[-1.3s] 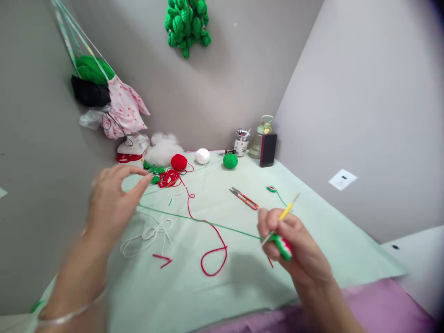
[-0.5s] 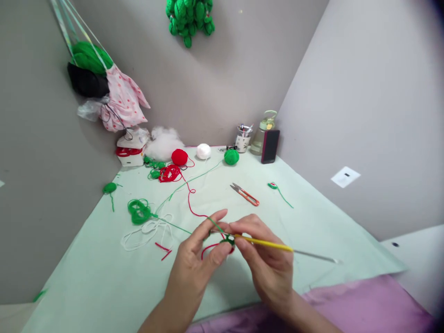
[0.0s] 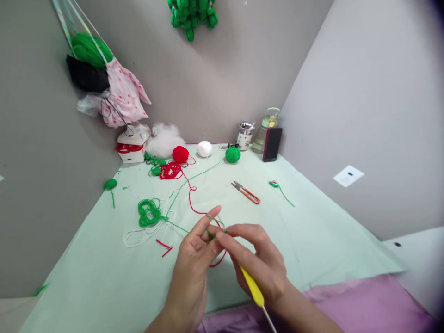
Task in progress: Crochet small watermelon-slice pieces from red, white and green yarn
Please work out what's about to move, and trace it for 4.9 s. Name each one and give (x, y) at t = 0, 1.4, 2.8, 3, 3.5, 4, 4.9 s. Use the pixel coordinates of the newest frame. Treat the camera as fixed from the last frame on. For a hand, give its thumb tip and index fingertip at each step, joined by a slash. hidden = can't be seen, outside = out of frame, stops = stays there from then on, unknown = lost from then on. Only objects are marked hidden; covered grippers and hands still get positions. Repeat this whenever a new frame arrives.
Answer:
yellow-handled crochet hook: (251, 285) (276, 241) (244, 278) (279, 218) (248, 192) (195, 134) (205, 136)
crocheted watermelon slice: (212, 235) (216, 254) (217, 256) (209, 254) (215, 223) (175, 176) (181, 182)
orange thread snips: (246, 192) (246, 192) (246, 192) (246, 192) (242, 187) (240, 185) (211, 203)
loose bundle of green yarn: (150, 213) (170, 224) (169, 223) (172, 225) (171, 223) (175, 219) (181, 220)
left hand: (224, 227)/(217, 208) (226, 226)/(222, 210) (225, 223)/(217, 204) (224, 223)/(219, 208) (225, 186)/(226, 181) (188, 156)/(183, 155) (190, 157)/(187, 162)
right hand: (233, 240)/(219, 234) (244, 231)/(235, 228) (234, 237)/(221, 233) (248, 222)/(239, 223) (232, 198)/(227, 192) (237, 193)/(237, 186) (206, 206)/(208, 209)

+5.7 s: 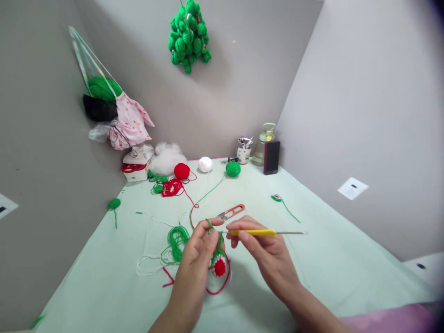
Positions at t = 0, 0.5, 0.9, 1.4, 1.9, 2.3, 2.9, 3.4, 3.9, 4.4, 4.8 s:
yellow-handled crochet hook: (255, 232) (263, 221) (278, 244) (268, 304) (267, 309) (253, 318) (272, 261) (269, 257) (258, 261) (277, 301) (274, 271)
crocheted watermelon slice: (219, 265) (229, 259) (221, 251) (224, 254) (225, 255) (219, 258) (228, 259) (226, 263) (232, 272) (228, 269) (235, 277)
left hand: (218, 225)/(222, 225) (229, 247)/(223, 230) (220, 239)/(214, 227) (220, 246)/(213, 232) (214, 239)/(209, 227) (210, 237)/(208, 230) (217, 243)/(213, 230) (218, 247)/(214, 232) (236, 266)/(220, 221) (226, 263)/(223, 224) (241, 283)/(225, 225)
right hand: (239, 230)/(227, 229) (247, 219)/(238, 225) (256, 241)/(242, 250) (240, 268)/(224, 262) (241, 278)/(225, 271) (241, 285)/(219, 278) (250, 258)/(239, 253) (249, 259)/(237, 256) (241, 269)/(229, 268) (244, 277)/(228, 275) (252, 277)/(237, 272)

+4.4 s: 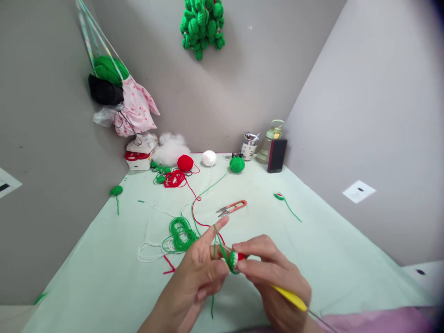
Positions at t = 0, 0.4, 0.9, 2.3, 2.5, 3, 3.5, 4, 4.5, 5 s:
yellow-handled crochet hook: (288, 296) (284, 267) (272, 231) (301, 252) (284, 269) (277, 264) (282, 254) (275, 247) (269, 240) (278, 233)
crocheted watermelon slice: (235, 262) (241, 269) (239, 268) (258, 235) (240, 249) (241, 253) (250, 276) (248, 264) (255, 269) (268, 256)
left hand: (235, 255)/(228, 218) (250, 276)/(229, 218) (242, 275)/(241, 244) (204, 225)/(208, 237) (222, 237)/(213, 230) (234, 237)/(231, 255) (253, 261)/(243, 267) (240, 252)/(238, 251) (229, 247)/(222, 261) (179, 206)/(175, 231)
right hand: (253, 270)/(238, 267) (260, 271)/(246, 265) (265, 227)/(260, 245) (264, 235)/(268, 236) (249, 249)/(250, 253) (243, 249)/(244, 248) (248, 263)/(255, 262) (249, 253)/(256, 251) (258, 258)/(263, 256) (268, 243)/(271, 243)

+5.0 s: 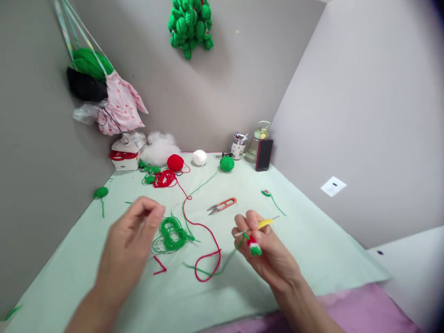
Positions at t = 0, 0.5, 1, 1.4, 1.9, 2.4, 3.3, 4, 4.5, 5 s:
yellow-handled crochet hook: (262, 225) (244, 225) (260, 228) (257, 229) (253, 233) (254, 259) (261, 277) (257, 314) (265, 312) (255, 314)
crocheted watermelon slice: (253, 246) (227, 232) (229, 236) (227, 240) (225, 238) (219, 240) (212, 245) stops
left hand: (168, 204)/(165, 229) (103, 193)/(153, 171) (216, 237)/(218, 220) (217, 244)/(221, 230) (215, 238)/(214, 224) (214, 239)/(217, 225) (220, 241)/(213, 218) (211, 243)/(208, 223) (205, 246)/(209, 230) (209, 244)/(207, 228)
right hand: (253, 234)/(256, 235) (228, 223)/(233, 224) (229, 226)/(237, 228) (227, 228)/(229, 230) (224, 238)/(224, 234) (219, 241)/(218, 241) (226, 252)/(212, 244) (235, 272)/(216, 265) (235, 275)/(219, 270) unknown

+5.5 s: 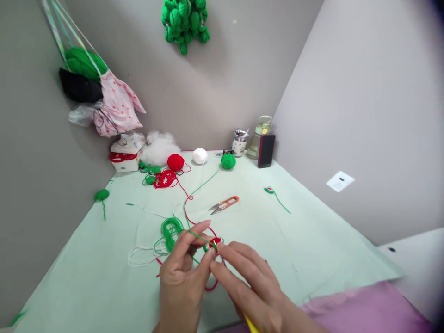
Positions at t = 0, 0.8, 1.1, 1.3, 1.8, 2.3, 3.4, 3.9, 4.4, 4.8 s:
yellow-handled crochet hook: (250, 325) (274, 306) (247, 317) (259, 328) (288, 322) (284, 309) (296, 282) (301, 293) (296, 282) (297, 273)
crocheted watermelon slice: (214, 244) (214, 250) (212, 252) (220, 265) (215, 260) (214, 260) (217, 255) stops
left hand: (213, 242)/(204, 224) (214, 248)/(208, 223) (213, 250)/(200, 222) (221, 255)/(218, 227) (218, 260)/(212, 224) (206, 261)/(220, 232) (223, 251)/(222, 230) (225, 251)/(221, 228) (223, 251)/(219, 228) (222, 252)/(220, 233)
right hand: (232, 273)/(212, 266) (235, 267)/(216, 262) (229, 272)/(212, 269) (231, 280)/(214, 281) (247, 290)/(224, 278) (242, 282)/(225, 278) (252, 267)/(241, 274) (252, 271)/(237, 272) (253, 267)/(239, 274) (255, 262)/(243, 270)

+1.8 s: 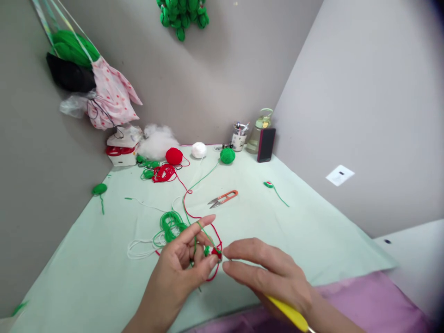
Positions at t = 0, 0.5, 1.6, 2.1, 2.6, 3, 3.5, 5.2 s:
yellow-handled crochet hook: (286, 311) (282, 299) (295, 273) (299, 283) (295, 272) (296, 264) (265, 312) hidden
crocheted watermelon slice: (214, 252) (212, 251) (215, 247) (214, 245) (212, 246) (215, 247) (223, 251) (221, 246)
left hand: (216, 252)/(211, 217) (205, 253)/(219, 225) (221, 243)/(221, 222) (224, 243)/(220, 221) (222, 243)/(217, 221) (221, 244)/(219, 226) (227, 244)/(222, 227) (212, 253)/(200, 229)
right hand: (246, 281)/(222, 269) (241, 272)/(224, 269) (251, 259)/(239, 266) (251, 263)/(236, 263) (251, 258)/(238, 265) (254, 254)/(242, 261) (238, 275)/(228, 262) unknown

